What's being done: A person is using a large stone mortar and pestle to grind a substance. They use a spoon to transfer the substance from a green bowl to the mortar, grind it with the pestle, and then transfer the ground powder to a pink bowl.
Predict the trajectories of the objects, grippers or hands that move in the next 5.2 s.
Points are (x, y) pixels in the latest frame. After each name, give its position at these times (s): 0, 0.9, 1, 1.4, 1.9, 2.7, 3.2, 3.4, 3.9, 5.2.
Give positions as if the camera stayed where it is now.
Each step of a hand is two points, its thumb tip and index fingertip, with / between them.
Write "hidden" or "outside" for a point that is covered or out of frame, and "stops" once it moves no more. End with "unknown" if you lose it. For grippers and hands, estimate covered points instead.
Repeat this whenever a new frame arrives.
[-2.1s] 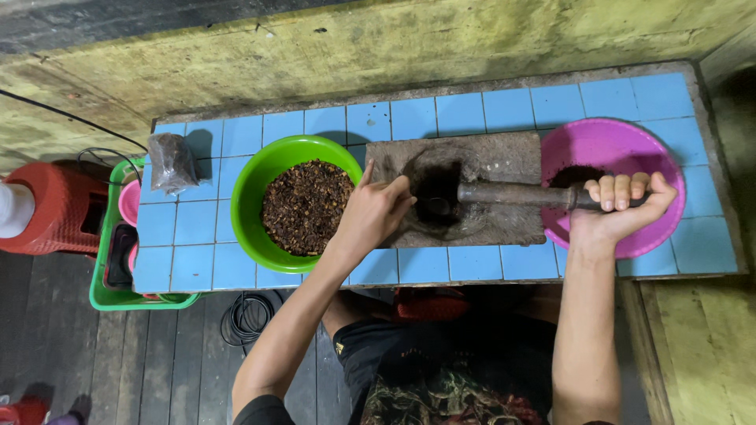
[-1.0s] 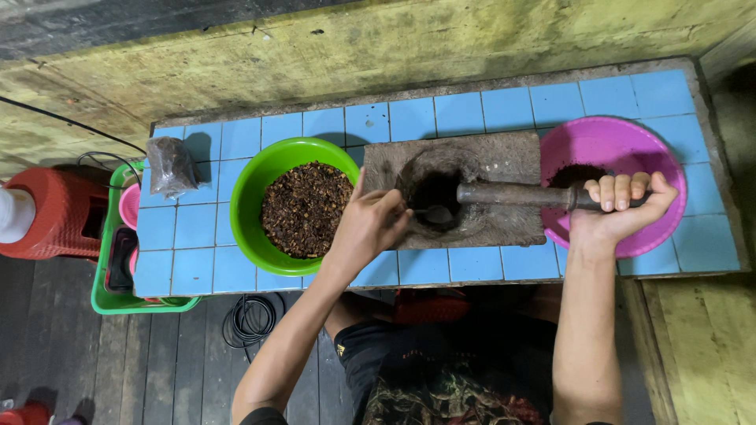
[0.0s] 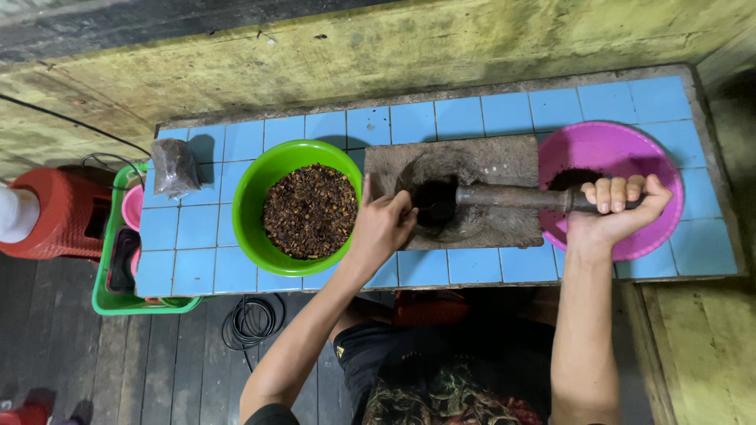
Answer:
long dark pestle: (550, 199) (501, 177) (499, 169) (478, 181) (480, 177) (482, 187) (487, 185) (494, 187) (486, 189) (501, 195)
metal spoon: (419, 210) (408, 165) (407, 165) (410, 164) (408, 165) (410, 166) (409, 164) (408, 165) stops
left hand: (412, 211)/(402, 216) (382, 172)/(375, 190) stops
right hand: (648, 180)/(629, 199) (547, 124)/(543, 161) (548, 110)/(547, 151) (493, 136)/(501, 166) (497, 136)/(498, 164) (497, 144)/(503, 172) (517, 145)/(518, 170) (539, 146)/(537, 168) (519, 152)/(517, 177) (552, 169)/(545, 194)

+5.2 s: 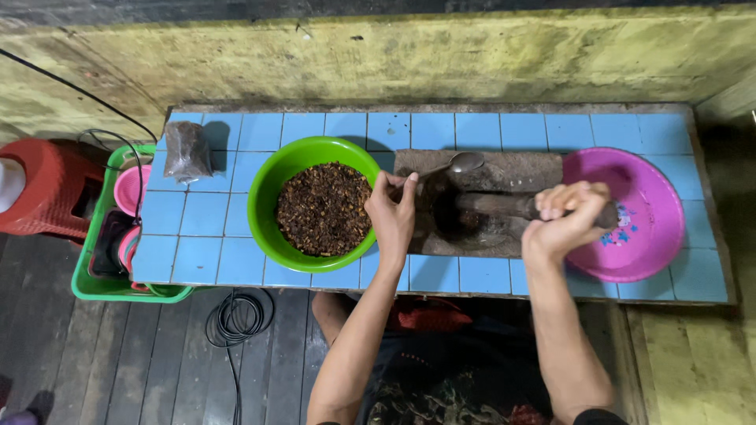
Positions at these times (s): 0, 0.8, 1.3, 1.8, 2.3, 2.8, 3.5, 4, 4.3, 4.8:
long dark pestle: (530, 207) (527, 207) (523, 207) (516, 203) (501, 198) (509, 209) (501, 200) (505, 200) (510, 202) (508, 206)
right hand: (584, 186)/(574, 210) (570, 189)/(564, 212) (561, 181)/(558, 208) (535, 171)/(540, 198) (510, 163)/(514, 191) (524, 175)/(530, 203) (506, 164)/(513, 194) (517, 172)/(517, 196) (522, 177)/(525, 203) (524, 174)/(525, 202)

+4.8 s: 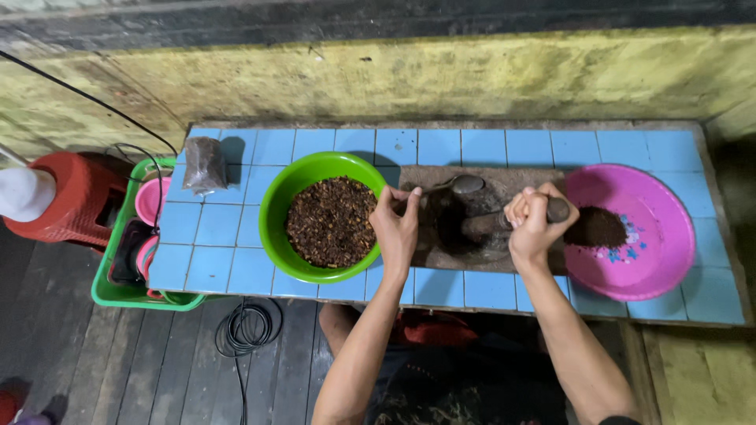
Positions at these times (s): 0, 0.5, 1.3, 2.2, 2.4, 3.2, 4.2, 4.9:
long dark pestle: (509, 221) (509, 218) (507, 214) (493, 205) (487, 201) (503, 209) (487, 212) (488, 214)
right hand: (525, 189)/(526, 216) (525, 189)/(529, 215) (518, 181)/(521, 209) (493, 167)/(499, 194) (488, 169)/(492, 170) (506, 164)/(511, 204) (480, 174)/(487, 208) (486, 175)/(487, 207)

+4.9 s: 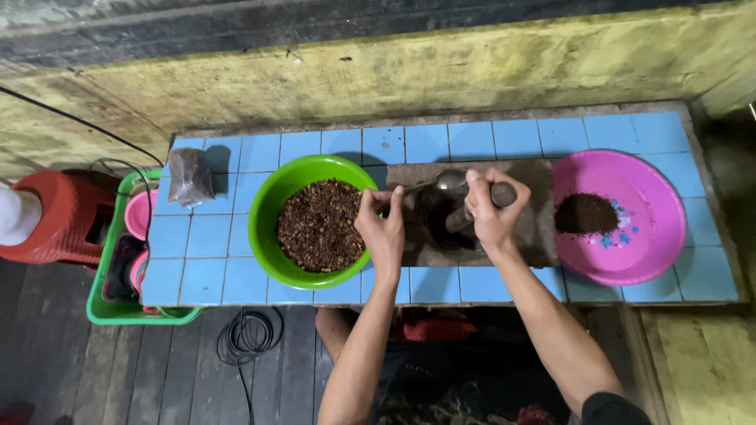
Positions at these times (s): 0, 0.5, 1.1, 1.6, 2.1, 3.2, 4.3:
long dark pestle: (476, 210) (468, 217) (490, 234) (510, 207) (502, 204) (495, 205) (492, 208)
right hand: (472, 171)/(475, 204) (460, 184)/(463, 215) (500, 203)/(502, 238) (529, 171)/(532, 207) (508, 171)/(520, 203) (500, 169)/(509, 198) (498, 172)/(503, 203)

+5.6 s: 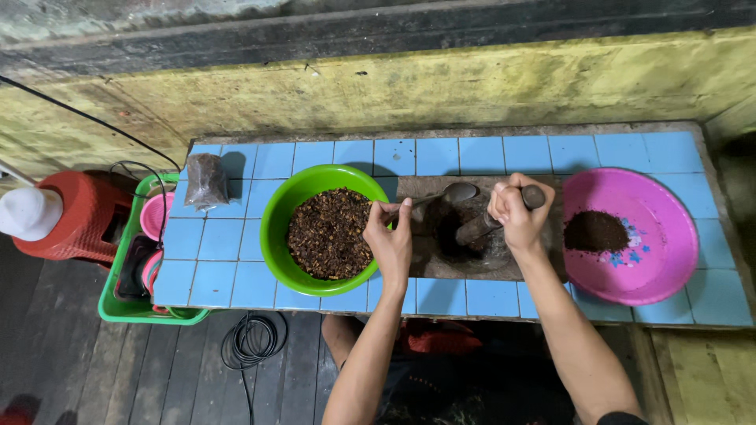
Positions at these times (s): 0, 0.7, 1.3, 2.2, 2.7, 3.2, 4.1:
long dark pestle: (496, 217) (486, 219) (490, 218) (527, 213) (518, 216) (513, 209) (499, 226)
right hand: (495, 183)/(507, 212) (481, 187)/(489, 213) (490, 185)/(497, 211) (548, 178)/(555, 213) (537, 176)/(542, 210) (533, 170)/(540, 199) (511, 197)/(515, 227)

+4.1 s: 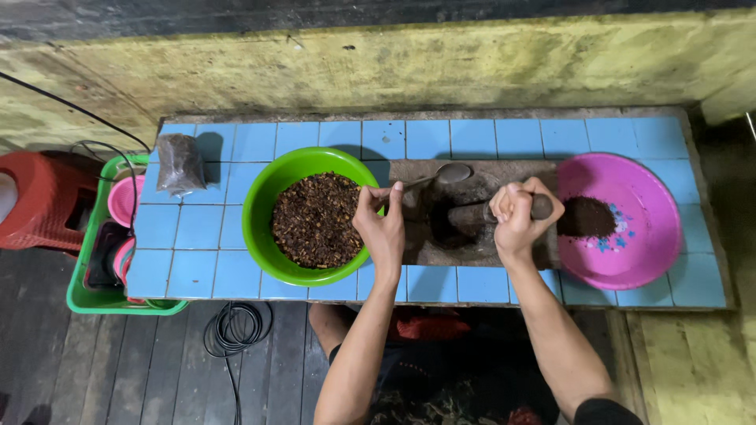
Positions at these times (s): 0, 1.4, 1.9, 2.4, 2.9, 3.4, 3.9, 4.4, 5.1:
long dark pestle: (496, 213) (511, 208) (507, 212) (501, 210) (505, 236) (512, 209) (524, 214) (544, 217) (565, 227)
metal spoon: (424, 181) (425, 183) (426, 183) (426, 183) (426, 183) (426, 183) (429, 183) (426, 185) (424, 198)
left hand: (398, 186)/(390, 199) (397, 187)/(390, 201) (396, 185)/(390, 200) (397, 186)/(389, 201) (398, 186)/(390, 202) (398, 186)/(391, 200) (400, 187)/(391, 200) (396, 186)/(388, 202) (382, 203)/(374, 227)
right hand: (509, 183)/(513, 214) (535, 173)/(537, 204) (528, 181)/(531, 210) (509, 178)/(512, 205) (518, 210)/(521, 242) (537, 178)/(537, 208) (551, 184)/(552, 215) (618, 189)/(608, 215) (652, 219)/(642, 237)

